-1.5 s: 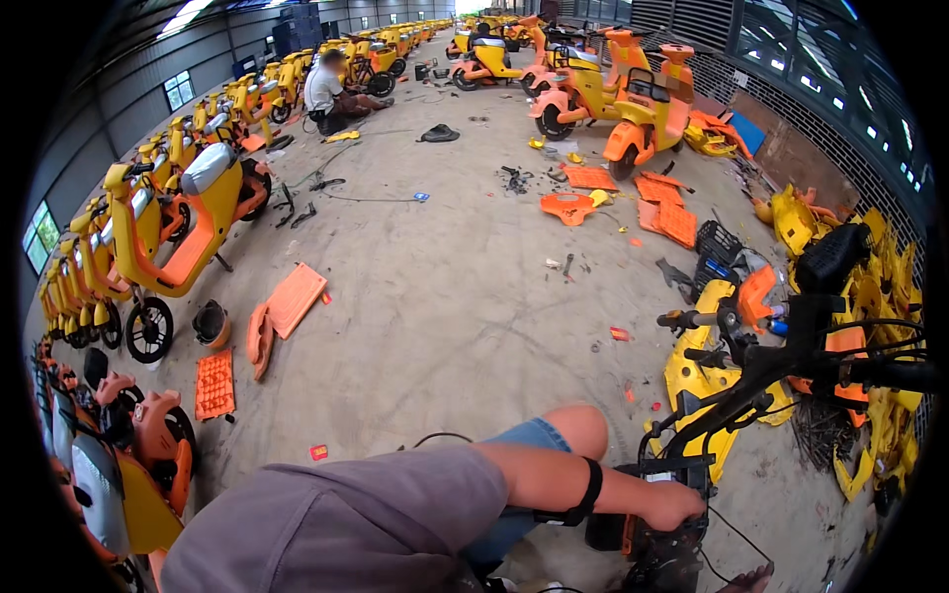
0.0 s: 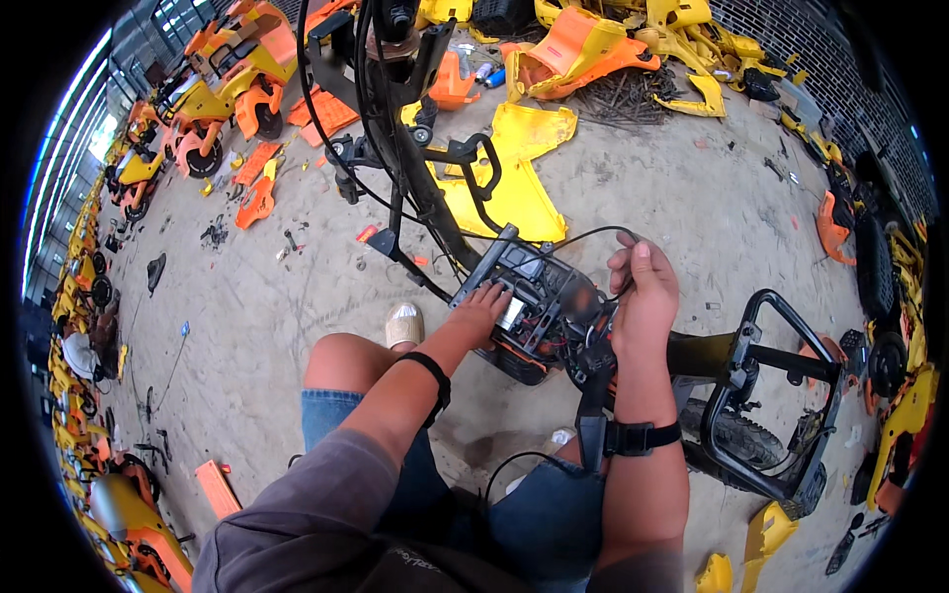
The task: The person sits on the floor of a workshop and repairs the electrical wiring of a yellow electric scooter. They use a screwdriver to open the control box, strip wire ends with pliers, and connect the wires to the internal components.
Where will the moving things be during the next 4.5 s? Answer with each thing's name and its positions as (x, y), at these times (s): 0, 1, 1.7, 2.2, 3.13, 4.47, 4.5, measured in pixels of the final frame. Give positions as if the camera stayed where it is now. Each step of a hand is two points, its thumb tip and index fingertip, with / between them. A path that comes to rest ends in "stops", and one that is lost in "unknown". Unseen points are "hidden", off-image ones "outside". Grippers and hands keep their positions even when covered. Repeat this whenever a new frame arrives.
thin black cable with connectors: (586, 233) (587, 248) (547, 359) (552, 317) (604, 274) (563, 297) (569, 298)
left hand: (490, 343)/(510, 290) (523, 367)/(522, 342) (534, 342)/(536, 329) (527, 343)/(523, 333) (534, 385)/(546, 361) (484, 327)/(481, 292) (482, 328)/(479, 291)
right hand: (642, 242)/(622, 236) (664, 257)/(642, 260) (549, 366)/(545, 362) (563, 298)/(562, 314) (528, 296)/(539, 296) (612, 261)/(600, 248) (618, 258)/(606, 244)

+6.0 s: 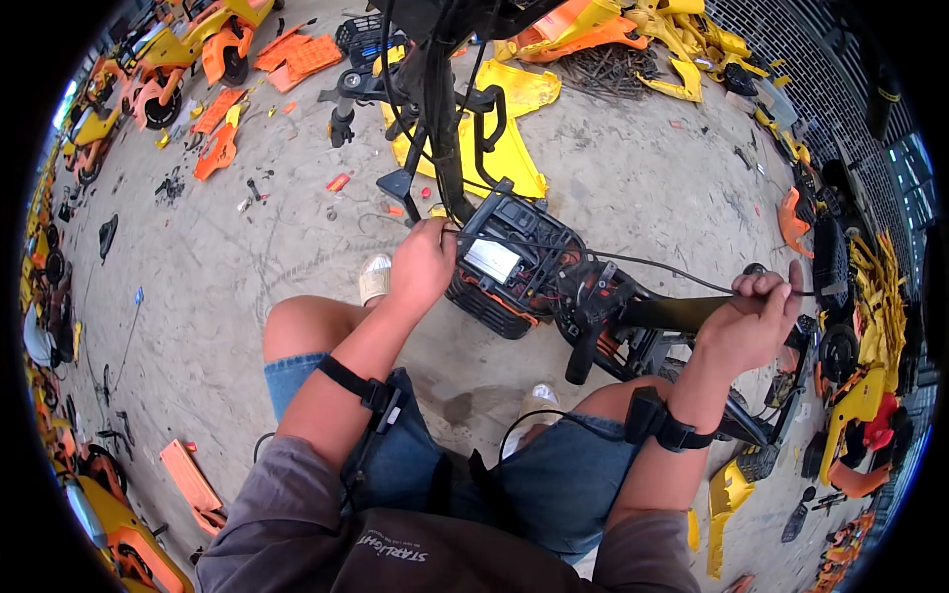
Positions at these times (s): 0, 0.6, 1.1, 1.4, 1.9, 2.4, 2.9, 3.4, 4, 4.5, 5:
thin black cable with connectors: (638, 261) (534, 329) (527, 349) (528, 359) (532, 362) (531, 360) (551, 383) (547, 386) (540, 389) (520, 393) (521, 392)
left hand: (449, 235)/(449, 226) (475, 219)/(487, 230) (485, 233)/(488, 240) (492, 243)/(495, 251) (502, 261)/(500, 269) (503, 264)/(501, 272) (506, 333)/(500, 341) (500, 349)/(507, 349) (498, 346)/(501, 350) (462, 314)/(460, 307) (467, 304)/(465, 298)
right hand: (783, 279)/(785, 255) (690, 239)/(681, 220) (617, 249)/(608, 242) (598, 254)/(599, 257) (588, 251)/(593, 260) (585, 253)/(586, 265) (537, 288)/(534, 296) (519, 296)/(508, 305) (521, 295)/(517, 306) (519, 289)/(511, 302) (528, 281)/(520, 292)

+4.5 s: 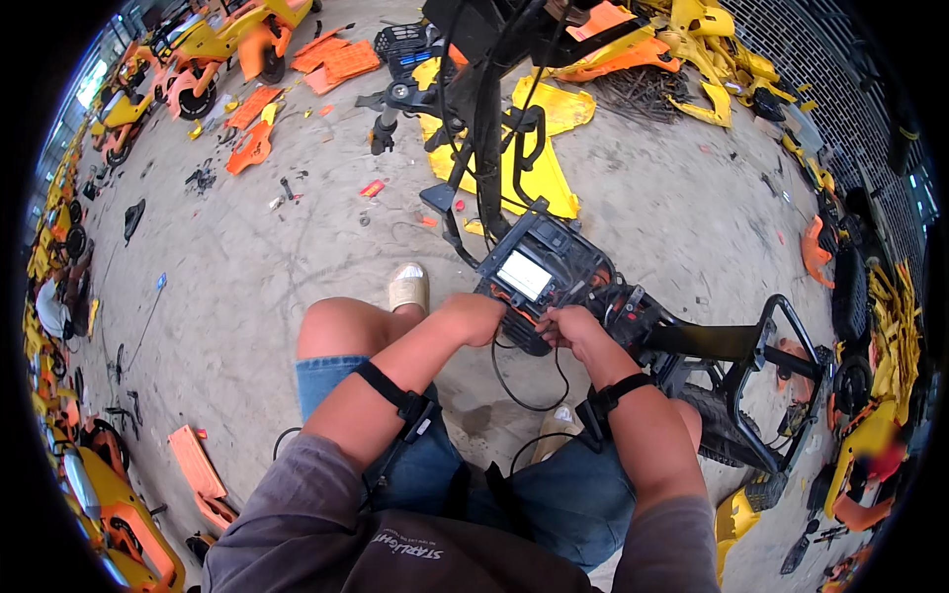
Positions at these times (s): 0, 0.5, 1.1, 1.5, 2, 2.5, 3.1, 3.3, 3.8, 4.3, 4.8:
thin black cable with connectors: (544, 409) (545, 409) (550, 405) (552, 407) (552, 409) (550, 410) (549, 403) (549, 401) (549, 378) (554, 369) (539, 360)
left hand: (494, 329)/(492, 321) (499, 319)/(498, 313) (509, 331)/(509, 318) (512, 334)/(513, 320) (509, 339)/(510, 323) (508, 342)/(509, 324) (493, 336)/(494, 334) (512, 338)/(517, 327) (545, 332)/(542, 283) (534, 318)/(530, 298) (547, 277)/(551, 268)
right hand: (551, 308)/(541, 320) (560, 300)/(551, 311) (565, 295)/(554, 306) (560, 293)/(551, 306) (555, 301)/(546, 309) (548, 305)/(550, 314) (549, 305)/(551, 309) (564, 300)/(558, 311) (554, 301)/(543, 304) (554, 300)/(546, 308) (561, 287)/(545, 293)

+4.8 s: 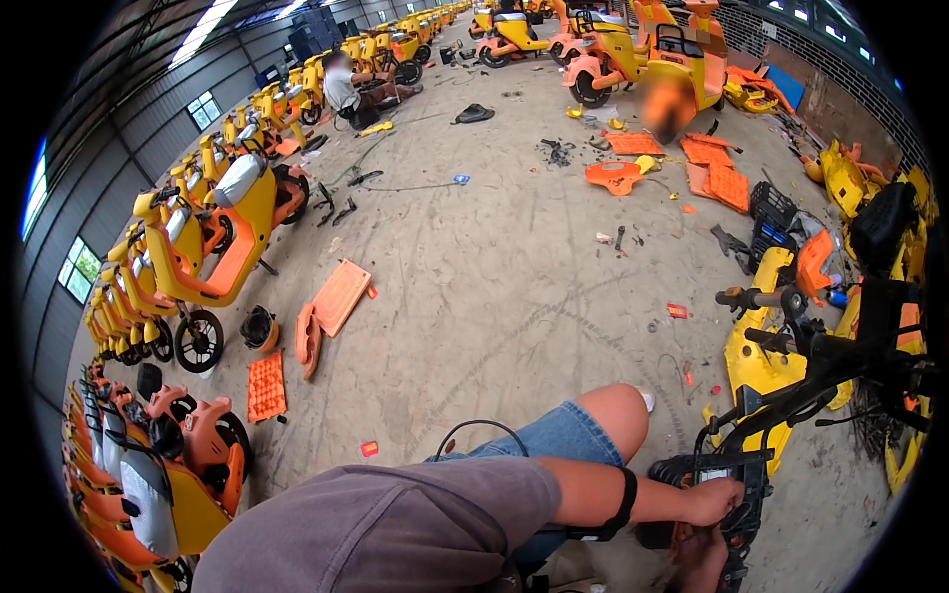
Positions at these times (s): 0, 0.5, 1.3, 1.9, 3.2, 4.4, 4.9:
thin black cable with connectors: (652, 550) (628, 551) (635, 567) (629, 567) (642, 549) (642, 550) (642, 559)
left hand: (725, 507)/(733, 504) (702, 528)/(716, 519) (703, 517)/(706, 513) (698, 528)/(706, 518) (703, 522)/(710, 515) stops
right hand: (718, 521)/(706, 513) (701, 523)/(698, 516) (701, 531)/(690, 534) (714, 533)/(707, 525) (710, 529)/(706, 521) (709, 527)/(701, 528) (700, 538)/(697, 535)

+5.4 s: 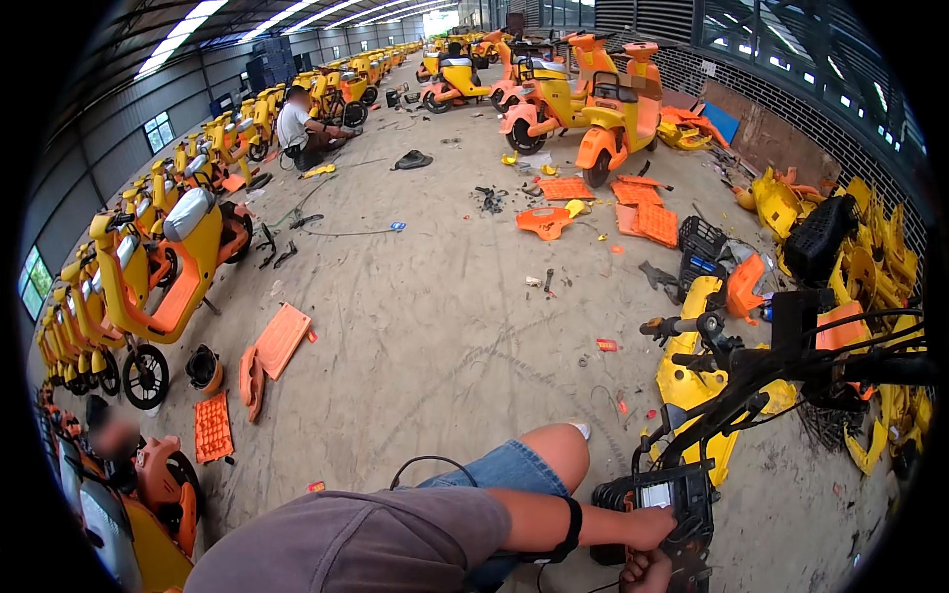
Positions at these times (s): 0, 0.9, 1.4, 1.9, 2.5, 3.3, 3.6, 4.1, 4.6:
thin black cable with connectors: (604, 581) outside (585, 582) (712, 534) (710, 533) (735, 574) (639, 582) (628, 575) (634, 565)
left hand: (654, 540)/(659, 531) (682, 541)/(688, 552) (717, 531)/(715, 540) (701, 530)/(736, 499) (703, 516)/(720, 511) (710, 464)/(725, 448) (695, 498)/(701, 500) (655, 516)/(665, 496) (666, 525)/(659, 532)
right hand: (657, 546)/(648, 549) (682, 541)/(666, 549) (685, 553)/(673, 561) (713, 543)/(708, 536) (715, 546)/(720, 532) (788, 580)/(785, 564) (769, 559)/(758, 548) (745, 549)/(738, 547) (736, 552)/(738, 544)

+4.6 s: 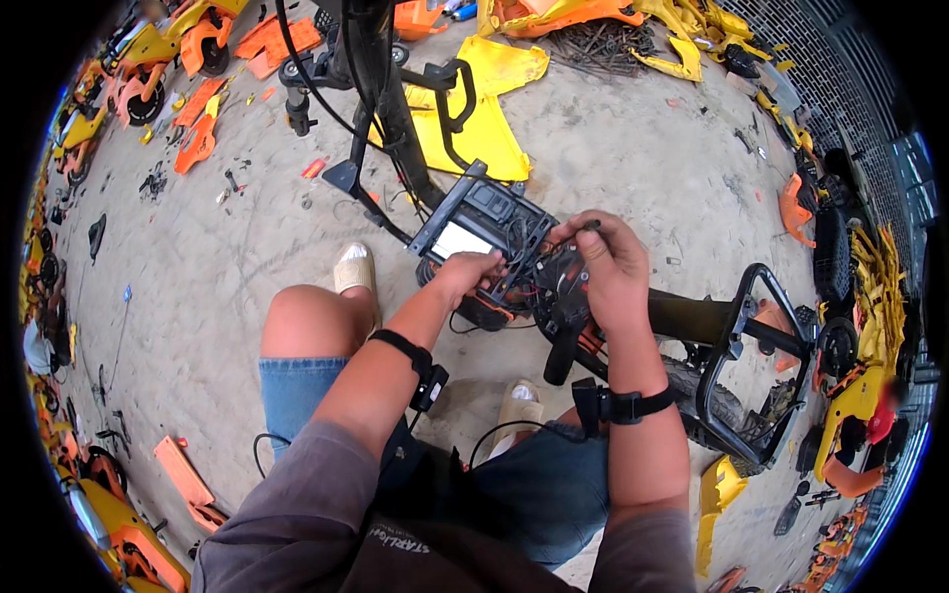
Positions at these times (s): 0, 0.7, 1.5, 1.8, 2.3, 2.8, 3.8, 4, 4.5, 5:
left hand: (498, 255)/(502, 265) (503, 267)/(508, 274) (511, 259)/(523, 267) stops
right hand: (580, 233)/(572, 224) (547, 258)/(544, 259) (525, 284)/(527, 292) (526, 286)/(530, 295) (531, 285)/(536, 288) (525, 279)/(534, 284) (522, 276)/(528, 275) stops

